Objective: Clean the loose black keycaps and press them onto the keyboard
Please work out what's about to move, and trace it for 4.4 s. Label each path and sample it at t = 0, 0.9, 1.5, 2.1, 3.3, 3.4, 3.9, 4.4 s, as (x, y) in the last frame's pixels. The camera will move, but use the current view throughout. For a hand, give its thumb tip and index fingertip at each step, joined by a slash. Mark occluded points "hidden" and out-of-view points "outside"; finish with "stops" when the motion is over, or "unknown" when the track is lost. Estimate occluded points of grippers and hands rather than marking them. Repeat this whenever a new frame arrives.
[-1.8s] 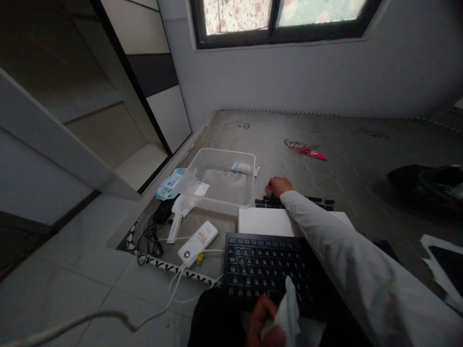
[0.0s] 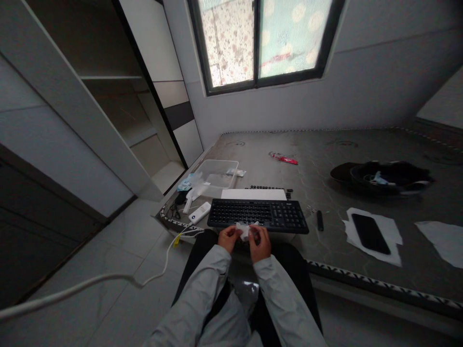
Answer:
white cleaning wipe: (244, 230) (242, 235) (239, 233) (239, 234) (238, 233) (240, 234) (239, 238) (241, 241)
right hand: (251, 233)/(250, 228) (250, 229)/(243, 228) (240, 237)/(241, 231) (240, 238)/(241, 233) (242, 234)/(241, 230) stops

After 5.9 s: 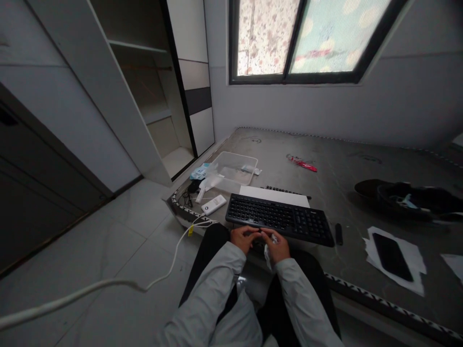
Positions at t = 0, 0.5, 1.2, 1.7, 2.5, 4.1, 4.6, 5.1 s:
white cleaning wipe: (268, 254) (251, 235) (243, 209) (243, 209) hidden hidden hidden hidden
black keycap: (260, 230) (240, 219) hidden hidden hidden hidden hidden hidden
left hand: (260, 233)/(258, 231) (237, 221)/(239, 218) (228, 222)/(226, 212) stops
right hand: (263, 234)/(262, 230) (243, 220)/(244, 218) (236, 200)/(237, 199) (236, 201)/(237, 199) (236, 201)/(238, 200) (234, 195)/(236, 195) stops

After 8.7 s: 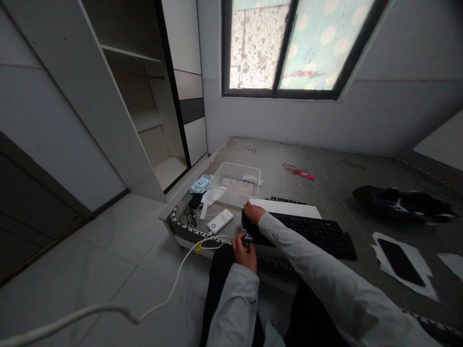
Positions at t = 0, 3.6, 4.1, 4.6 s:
right hand: (248, 211)/(246, 211) (247, 212)/(246, 209) (255, 211)/(250, 206) (272, 250)/(270, 232)

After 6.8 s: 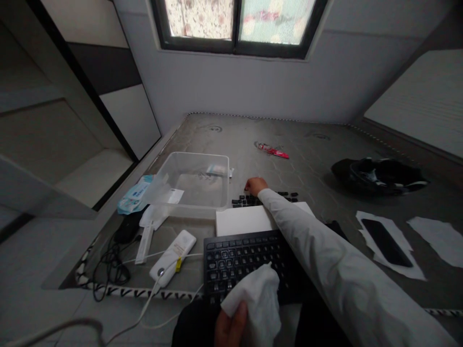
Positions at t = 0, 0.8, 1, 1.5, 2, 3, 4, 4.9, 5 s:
white cleaning wipe: (257, 301) (264, 325) outside outside (293, 341) outside (289, 343) outside outside
left hand: (241, 302)/(239, 296) (255, 340)/(252, 309) outside outside outside/(297, 331) (294, 343)/(283, 320) (290, 335)/(279, 318) outside/(279, 322) outside/(280, 321)
right hand: (247, 188)/(248, 188) outside/(286, 346) outside/(289, 338) outside/(306, 341) outside/(309, 344) outside/(317, 311) (315, 346)/(289, 320) outside/(302, 331) outside/(297, 323)

